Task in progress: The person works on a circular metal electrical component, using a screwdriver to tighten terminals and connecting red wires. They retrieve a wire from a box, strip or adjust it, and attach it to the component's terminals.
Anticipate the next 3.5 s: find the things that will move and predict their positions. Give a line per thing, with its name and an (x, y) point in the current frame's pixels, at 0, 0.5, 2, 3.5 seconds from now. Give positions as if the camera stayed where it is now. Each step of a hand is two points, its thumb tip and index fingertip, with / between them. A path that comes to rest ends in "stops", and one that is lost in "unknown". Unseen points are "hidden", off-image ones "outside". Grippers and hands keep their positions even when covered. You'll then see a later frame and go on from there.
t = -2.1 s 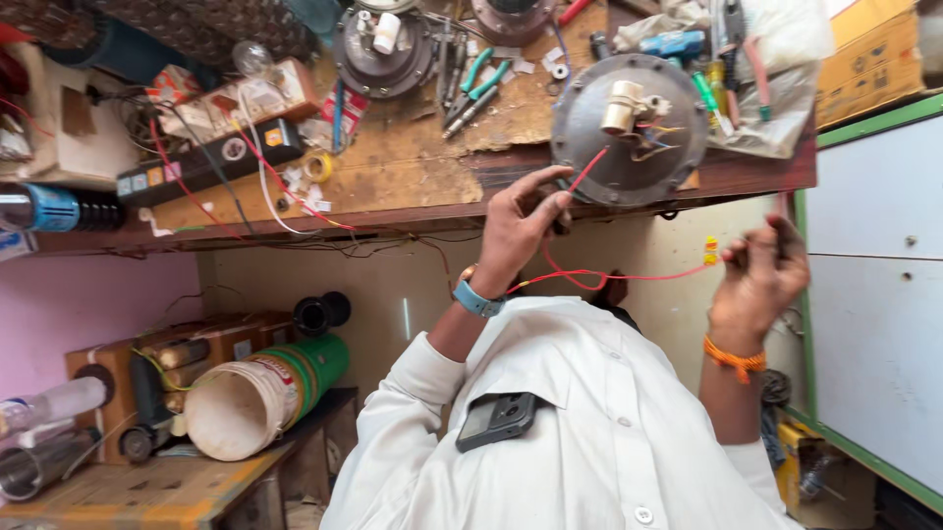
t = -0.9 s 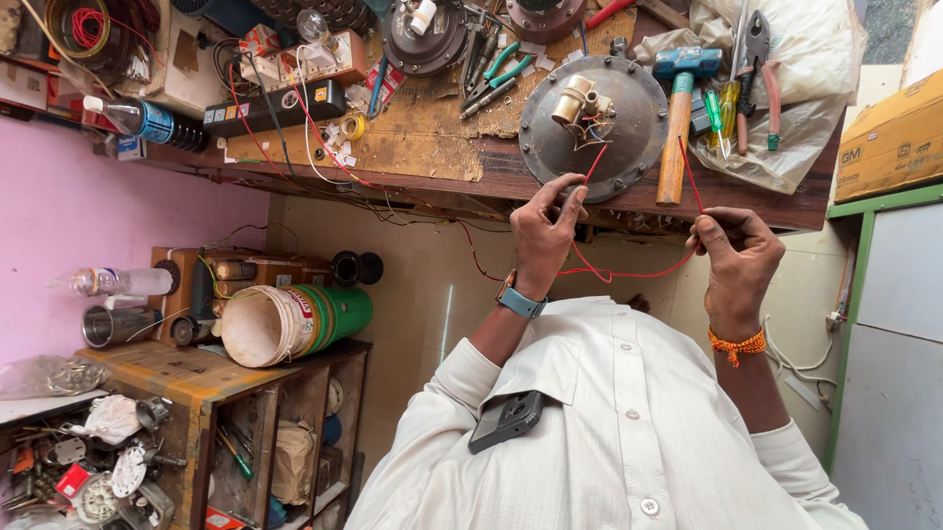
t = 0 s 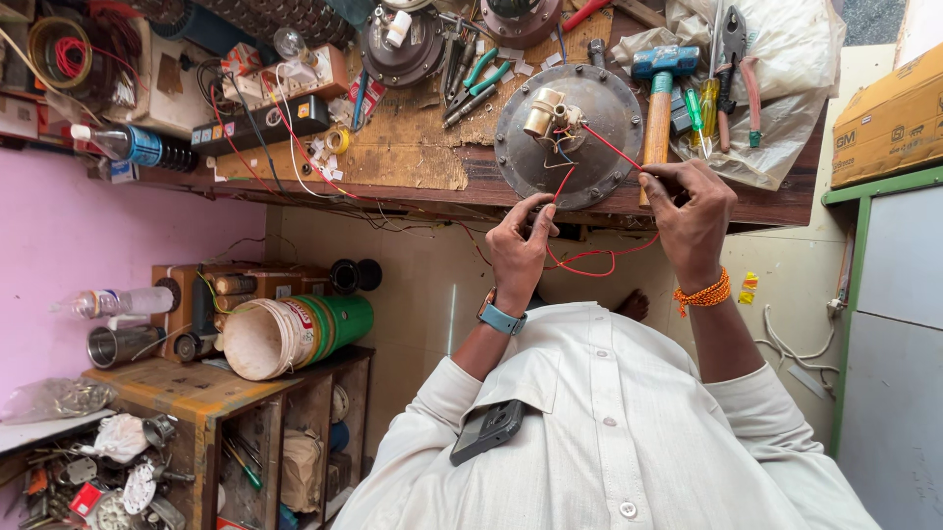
red two-lead test wire: (601, 256) (629, 241) (634, 244) (637, 251)
left hand: (551, 208)/(551, 196) (557, 207)/(557, 195) (560, 217)/(558, 204) (561, 241)/(575, 238)
right hand: (643, 175)/(649, 166) (660, 154)/(663, 147) (678, 146)/(676, 142) (750, 167)/(751, 172)

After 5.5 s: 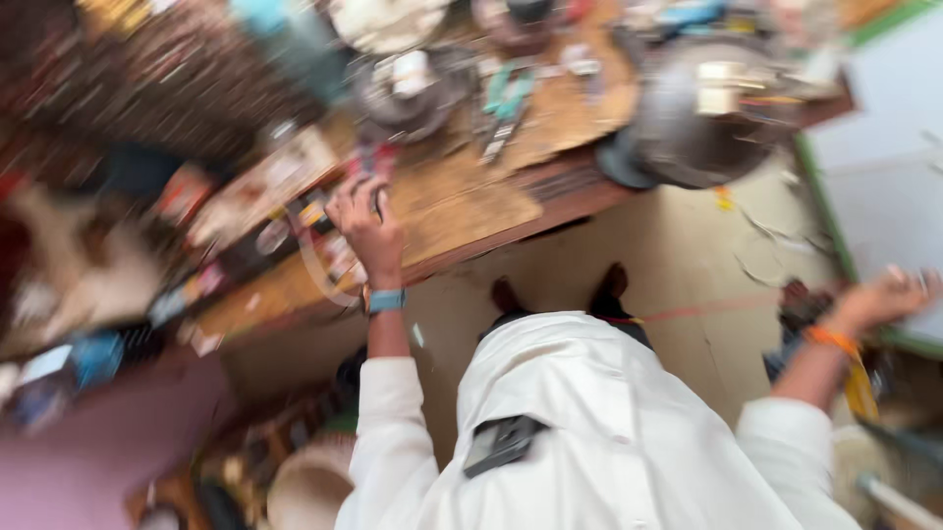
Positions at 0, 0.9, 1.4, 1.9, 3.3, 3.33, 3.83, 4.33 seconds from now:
round grey metal fan motor: (710, 115) (700, 107) (683, 113) (695, 124) (695, 125) (695, 127) (680, 136) (680, 136)
red two-lead test wire: hidden (600, 275) (600, 275) (600, 275) (600, 275) (600, 275) (600, 275) (560, 274)
left hand: (386, 195)/(387, 181) (655, 114)/(690, 41) (658, 128)/(664, 79) (677, 147)/(666, 83) (682, 71)/(677, 40) (686, 65)/(678, 30) (482, 240)/(486, 238) (396, 289)/(384, 283)

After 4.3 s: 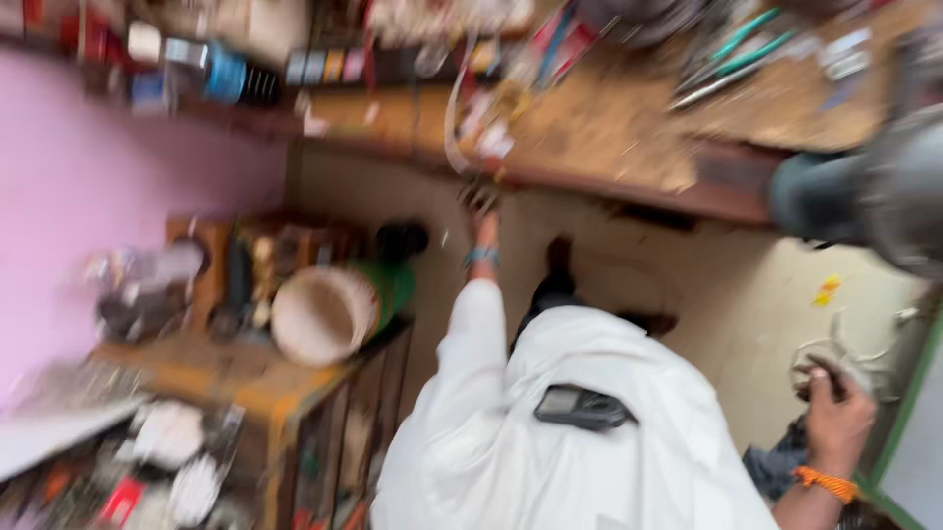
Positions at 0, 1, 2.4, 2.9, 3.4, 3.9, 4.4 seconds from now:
round grey metal fan motor: (906, 199) (906, 199) (906, 199) (906, 199) (906, 199) outside outside
red two-lead test wire: (650, 263) (579, 214) (628, 258) (601, 266) (721, 390) (891, 319) (886, 306)
left hand: (502, 182)/(495, 170) (559, 194)/(574, 209) (512, 146)/(500, 149) (457, 26)/outside (498, 51)/(497, 26) (914, 205)/outside outside/(942, 156)
right hand: (814, 372)/(809, 367) (578, 285)/(558, 268) (859, 420)/(854, 410) (859, 452)/(851, 445) outside outside outside

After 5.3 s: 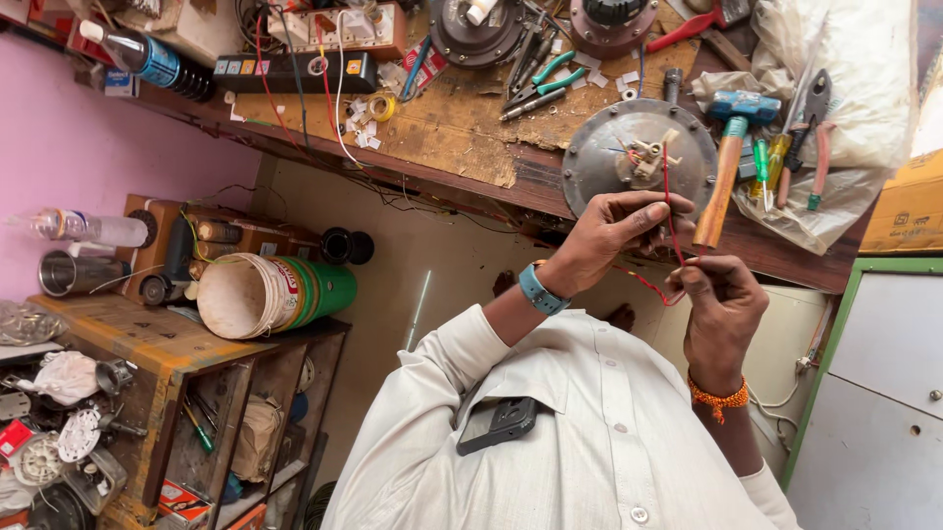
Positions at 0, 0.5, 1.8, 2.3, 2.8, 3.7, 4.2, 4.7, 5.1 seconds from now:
red two-lead test wire: (666, 294) (673, 274) (621, 273) (614, 272) (617, 272) (623, 273) (623, 278) stops
left hand: (660, 206)/(687, 201) (575, 195)/(581, 181) (564, 177)/(564, 159) (577, 173)/(577, 157) (582, 184)/(582, 164) (568, 188)/(566, 172) (572, 192)/(567, 178) (580, 193)/(573, 178) (581, 194)/(573, 181)
right hand: (689, 270)/(692, 265) (859, 248)/(879, 221) (716, 231)/(723, 223) (716, 230)/(724, 222) (720, 228)/(724, 225) (720, 227)/(726, 219) (721, 226)/(725, 222) (715, 231)/(719, 230) (717, 230)/(719, 231)

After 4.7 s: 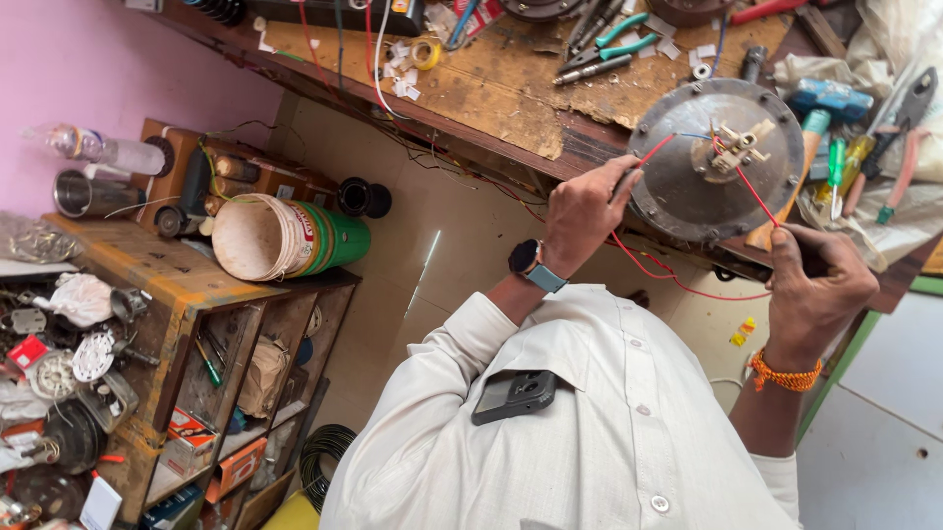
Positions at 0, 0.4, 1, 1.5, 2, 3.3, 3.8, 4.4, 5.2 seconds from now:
right hand: (779, 234)/(783, 234) (781, 233)/(783, 234) (772, 233)/(778, 235) (784, 236)/(787, 233) (777, 227)/(781, 227) (764, 226)/(773, 224) (761, 231)/(767, 231) (770, 237)/(775, 238) (755, 233)/(757, 234)

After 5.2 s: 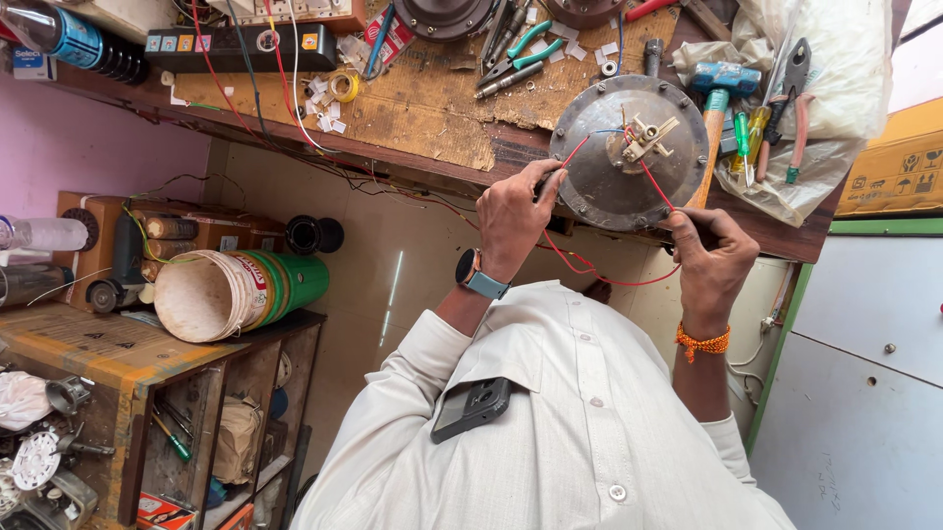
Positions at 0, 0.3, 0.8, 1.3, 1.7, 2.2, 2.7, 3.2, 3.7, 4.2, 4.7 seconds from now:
red two-lead test wire: (595, 272) (611, 271) (593, 274) (606, 264) (605, 273) (597, 260) (595, 257) (595, 258) (592, 252) (588, 252) (595, 264)
left hand: (564, 173)/(556, 162) (563, 172)/(557, 162) (571, 169)/(561, 158) (571, 169)/(561, 159) (570, 172)/(562, 159) (587, 169)/(584, 151) (576, 150)/(571, 134) (595, 159)/(592, 143) (596, 153)/(595, 135) (596, 148)/(595, 129) (573, 162)/(567, 146)
right hand: (676, 211)/(678, 212) (691, 206)/(696, 205) (677, 210)/(680, 212) (703, 204)/(708, 201) (692, 207)/(697, 208) (695, 203)/(699, 204) (695, 202)/(701, 198) (692, 202)/(697, 204) (690, 200)/(695, 201) (693, 201)/(696, 201) (688, 203)/(690, 206)

